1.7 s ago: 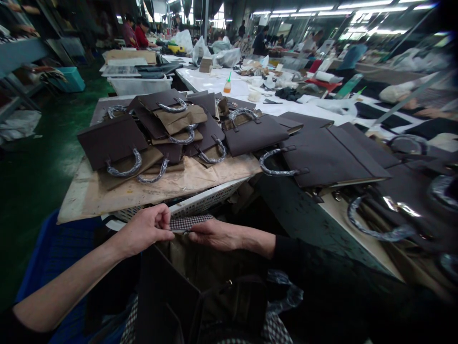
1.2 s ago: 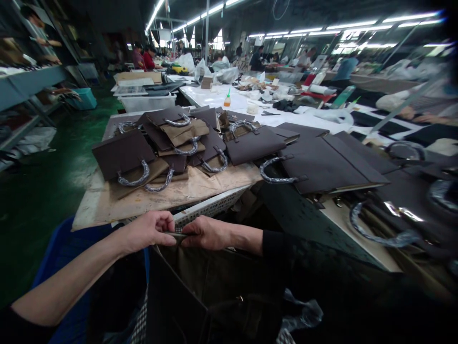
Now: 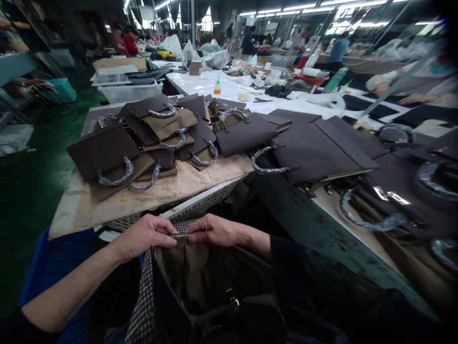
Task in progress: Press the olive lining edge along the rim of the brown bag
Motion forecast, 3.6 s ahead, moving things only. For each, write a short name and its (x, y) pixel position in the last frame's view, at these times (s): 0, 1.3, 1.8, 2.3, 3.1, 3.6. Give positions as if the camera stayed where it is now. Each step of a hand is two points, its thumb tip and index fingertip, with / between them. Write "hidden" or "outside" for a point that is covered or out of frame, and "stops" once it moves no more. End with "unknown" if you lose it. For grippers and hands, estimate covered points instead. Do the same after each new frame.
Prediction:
brown bag with olive lining: (211, 291) (213, 297) (209, 259) (187, 274) (176, 280) (170, 283)
left hand: (177, 242)/(179, 240) (146, 207)/(152, 211) (167, 265)/(159, 234) (138, 295)/(145, 267) (130, 298)/(138, 285) (129, 290)/(139, 273)
right hand: (191, 240)/(186, 244) (199, 220)/(197, 221) unknown

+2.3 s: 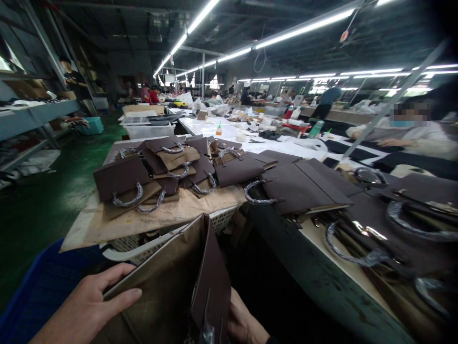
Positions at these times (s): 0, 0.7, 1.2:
brown bag with olive lining: (179, 287) (169, 295) (163, 297)
left hand: (142, 288)/(147, 271) (131, 298)/(136, 293) (130, 293)/(139, 282)
right hand: (210, 283)/(202, 291) (230, 302)/(220, 270) (214, 316)/(206, 286)

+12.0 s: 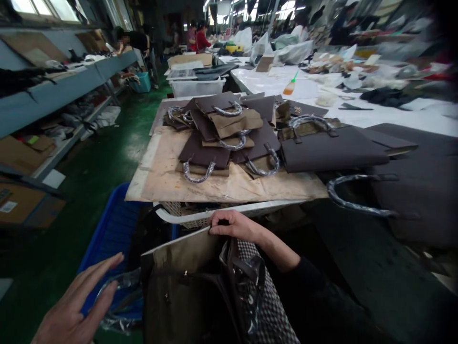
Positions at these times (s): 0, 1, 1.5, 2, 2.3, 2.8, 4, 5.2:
brown bag with olive lining: (193, 291) (207, 288) (210, 289) (209, 290) (210, 293) (211, 301) (217, 279) (218, 275)
left hand: (122, 275)/(126, 252) (175, 256)/(172, 257) (171, 266)/(166, 265) (173, 269)/(168, 267) (194, 257)/(191, 248) (190, 257)/(176, 273) (229, 244)/(223, 248) (241, 233)/(230, 238)
right hand: (212, 233)/(215, 232) (228, 240)/(231, 239) (226, 239)/(231, 240) (223, 236)/(229, 237) (223, 237)/(229, 238) (224, 243)/(230, 244) (236, 232)/(238, 231) (238, 230)/(240, 221)

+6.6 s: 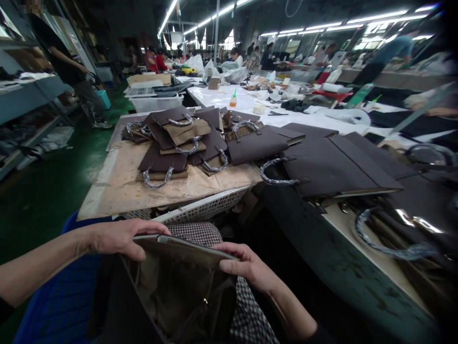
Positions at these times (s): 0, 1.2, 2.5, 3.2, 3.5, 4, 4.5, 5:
brown bag with olive lining: (175, 291) (177, 272) (182, 266) (185, 269) (183, 268) (184, 266) (184, 270) (184, 272)
left hand: (147, 259)/(174, 239) (174, 233)/(177, 238) (183, 236)/(183, 228) (190, 236)/(181, 238) (188, 238)/(178, 242) (189, 241)/(176, 244) (189, 237)/(179, 240) (190, 228)/(182, 232)
right hand: (222, 265)/(211, 252) (221, 252)/(212, 241) (224, 252)/(217, 238) (229, 252)/(217, 241) (229, 246)/(216, 241) (233, 243)/(219, 244) (225, 243)/(217, 244) (224, 242)/(219, 242)

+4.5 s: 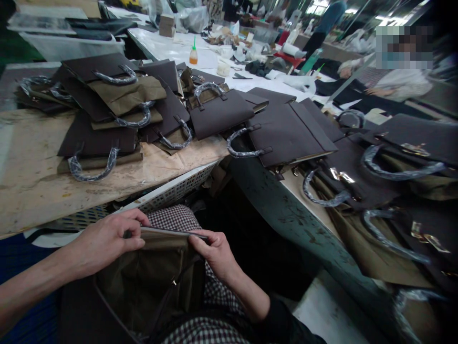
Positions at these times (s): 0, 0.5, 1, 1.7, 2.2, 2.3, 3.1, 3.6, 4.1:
brown bag with olive lining: (140, 287) (141, 287) (138, 290) (129, 293) (130, 296) (130, 297) (124, 299) (128, 316) (158, 292)
left hand: (145, 240)/(131, 248) (145, 229)/(133, 237) (143, 229)/(132, 237) (130, 236)/(114, 241) (121, 235)/(108, 244) (123, 234)/(110, 243) (100, 248)/(96, 235) (64, 291)/(80, 273) (124, 250)/(124, 254)
right hand: (190, 237)/(182, 237) (190, 233)/(185, 233) (185, 238)/(186, 248) (146, 236)/(152, 241) (146, 238)/(154, 244) (146, 239)/(154, 244) (122, 247)/(124, 249) (131, 249)/(132, 252) (161, 241)/(159, 241)

